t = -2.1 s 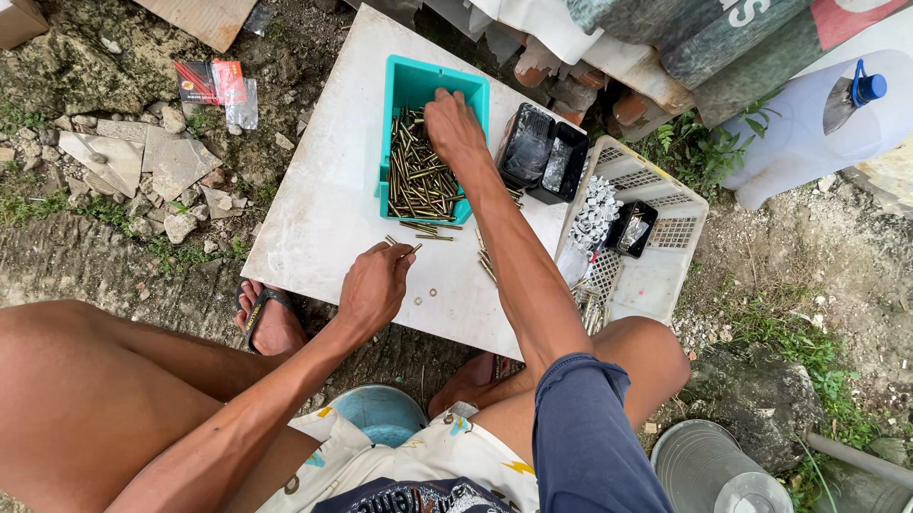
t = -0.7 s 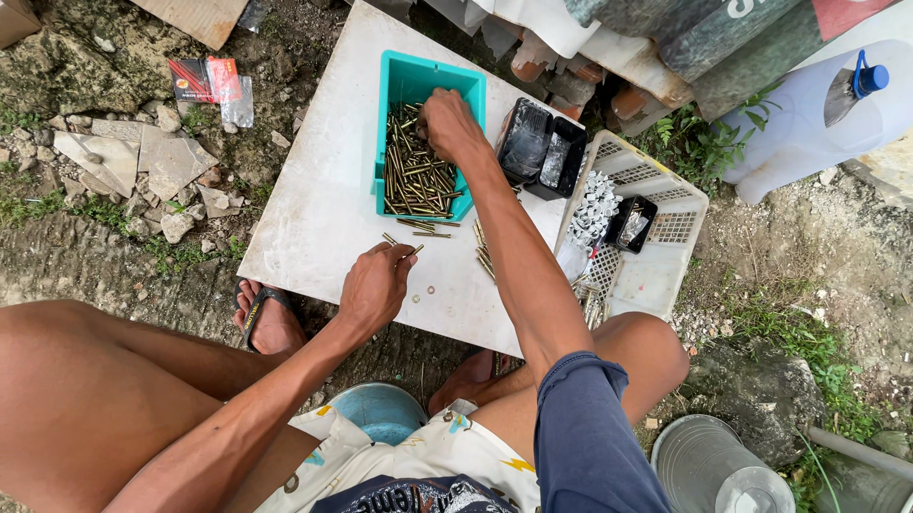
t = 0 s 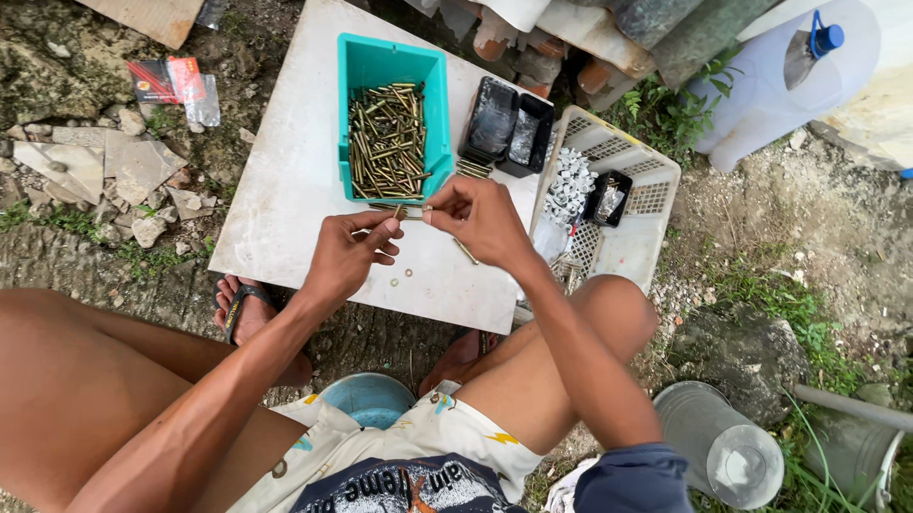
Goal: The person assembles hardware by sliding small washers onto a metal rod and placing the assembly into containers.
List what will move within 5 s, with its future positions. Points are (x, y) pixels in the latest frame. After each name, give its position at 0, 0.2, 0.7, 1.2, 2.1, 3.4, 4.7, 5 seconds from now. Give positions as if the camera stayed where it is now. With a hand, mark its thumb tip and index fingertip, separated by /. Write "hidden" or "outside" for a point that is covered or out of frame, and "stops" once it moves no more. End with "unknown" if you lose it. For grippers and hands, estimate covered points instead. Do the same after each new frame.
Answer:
brass-colored metal rod: (394, 217) (408, 229) (417, 235) (391, 240) (368, 233) (368, 229) (407, 241) (408, 254)
small metal washer: (427, 209) (437, 218) (434, 228) (438, 217) (412, 213) hidden hidden hidden
left hand: (397, 223)/(400, 215) (409, 238)/(412, 229) (415, 244)/(416, 235) (393, 233)/(405, 230) (370, 231)/(376, 235) (372, 233)/(374, 238) (405, 249)/(409, 246) (409, 245)/(419, 243)
right hand: (425, 218)/(426, 202) (434, 225)/(436, 211) (434, 232)/(433, 221) (435, 225)/(433, 214) (388, 211)/(388, 208) (387, 109)/(375, 101) (426, 231)/(419, 230) (421, 240)/(413, 239)

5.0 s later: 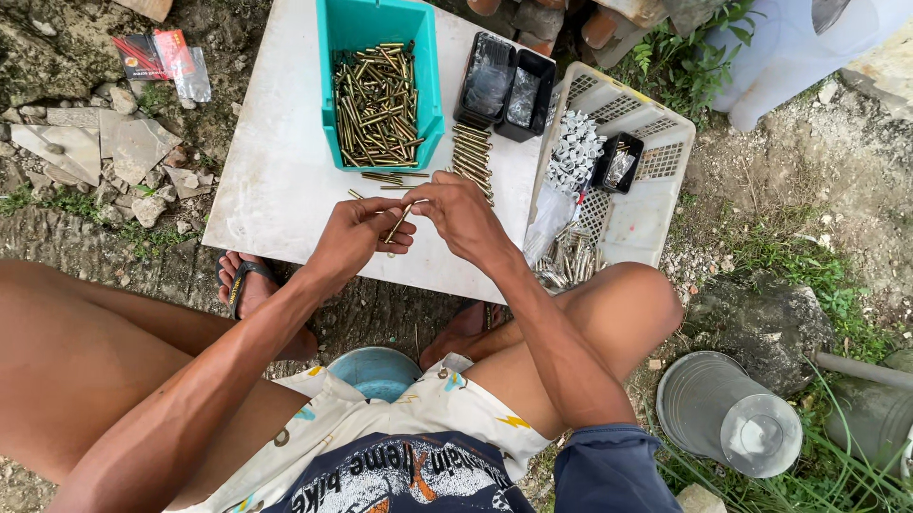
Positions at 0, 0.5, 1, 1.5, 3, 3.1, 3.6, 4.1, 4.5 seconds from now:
small metal washer: hidden (438, 205) (430, 202) (429, 201) (411, 205) (411, 205) (413, 210) hidden hidden
right hand: (412, 206)/(403, 205) (438, 193)/(417, 177) (426, 214)/(413, 187) (428, 207)/(413, 186) (415, 202)/(404, 185) (416, 205)/(403, 187) (412, 217)/(403, 199) (411, 219)/(405, 208) (409, 199)/(407, 213)

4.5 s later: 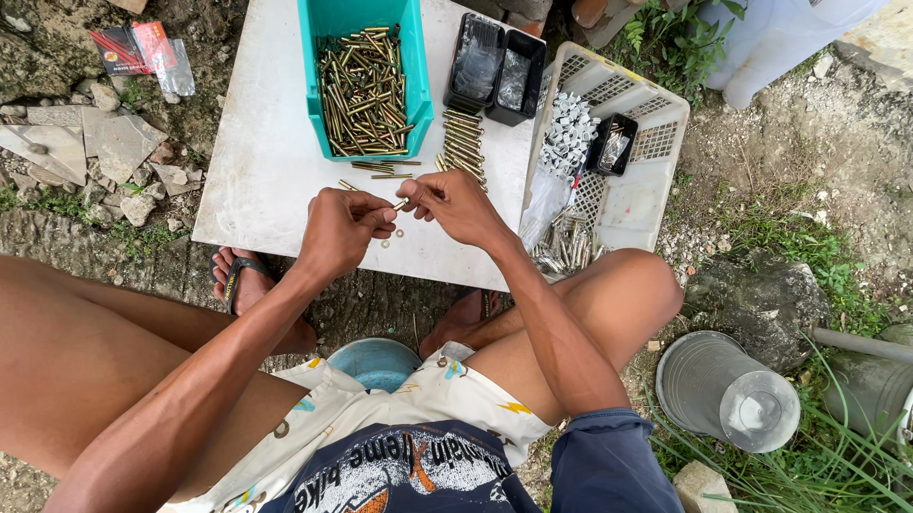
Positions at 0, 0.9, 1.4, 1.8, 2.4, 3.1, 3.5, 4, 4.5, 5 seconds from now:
brass-colored metal rod: (398, 205) (401, 191) (399, 189) (399, 189) (395, 194) (393, 189) (398, 187) (401, 188) (402, 190) (409, 197)
left hand: (390, 215)/(396, 212) (377, 206)/(382, 198) (376, 203)/(381, 195) (376, 203)/(381, 196) (377, 205)/(384, 197) (375, 200)/(381, 192) (377, 198)/(384, 189) (378, 198)/(385, 192) (377, 198)/(387, 191) (381, 206)/(393, 197)
right hand: (399, 187)/(399, 201) (406, 198)/(403, 161) (406, 197)/(402, 166) (405, 196)/(404, 166) (407, 189)/(406, 190) (407, 184)/(399, 178) (414, 165)/(418, 199) (416, 163)/(429, 208) (419, 163)/(435, 208) (428, 174)/(447, 213)

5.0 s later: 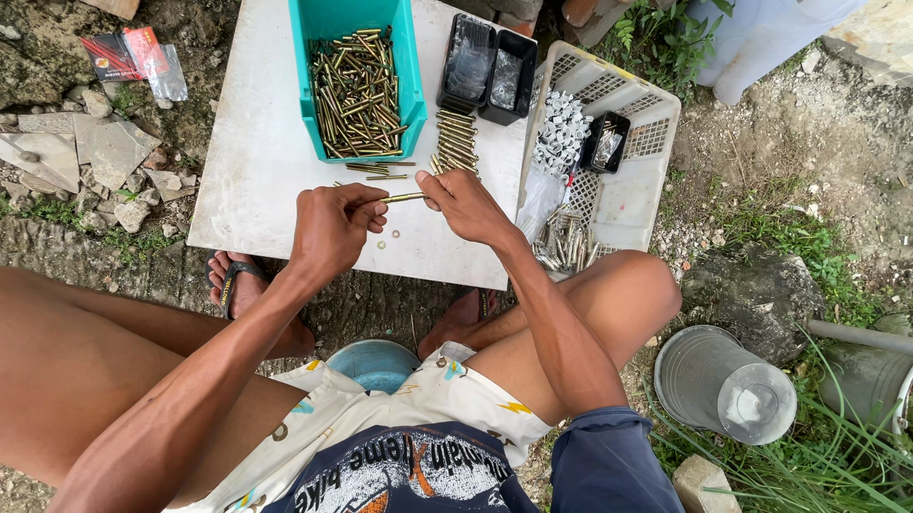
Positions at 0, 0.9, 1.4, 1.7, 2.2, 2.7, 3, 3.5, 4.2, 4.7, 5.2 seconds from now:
brass-colored metal rod: (404, 197) (453, 204) (452, 207) (452, 207) (452, 207) hidden hidden hidden hidden hidden hidden
brass-colored metal rod: hidden hidden (359, 217) (356, 218) (351, 218) (346, 220) (344, 221) (346, 221) (318, 198) (293, 177) hidden
left hand: (376, 206)/(387, 197) (381, 219)/(385, 208) (382, 221)/(387, 212) (377, 222)/(382, 213) (373, 221)/(378, 212) (367, 222)/(374, 213) (367, 221)/(371, 213) (366, 222)/(370, 216) (348, 170)/(343, 164) (331, 160)/(334, 159) (337, 162)/(341, 159)
right hand: (422, 173)/(441, 212) (465, 215)/(463, 209) (480, 178)/(480, 172) (478, 177)/(475, 171) (482, 175)/(484, 171) (419, 175)/(410, 169) (386, 164)/(370, 151) (372, 135)/(367, 127) (367, 178)/(359, 162) (409, 168)/(400, 158) (400, 169)/(396, 160)

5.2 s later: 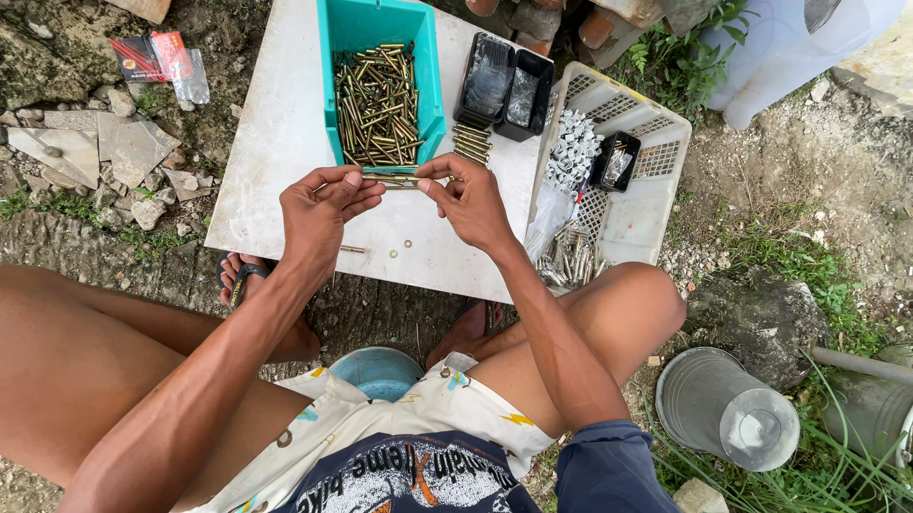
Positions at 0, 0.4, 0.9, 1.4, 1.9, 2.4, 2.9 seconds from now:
brass-colored metal rod: (389, 177) (395, 185) (400, 203) (384, 204) (369, 205) (353, 210) (352, 205)
left hand: (360, 173)/(363, 169) (378, 187)/(377, 176) (394, 204)/(395, 199) (395, 210)/(401, 211) (363, 206)/(376, 209) (351, 206)/(365, 206) (346, 201)/(357, 201)
right hand: (420, 182)/(417, 173) (411, 185)/(409, 177) (404, 203)/(402, 194) (390, 215)/(391, 204) (400, 180)/(401, 171) (383, 170)/(376, 169) (389, 103)/(375, 107)

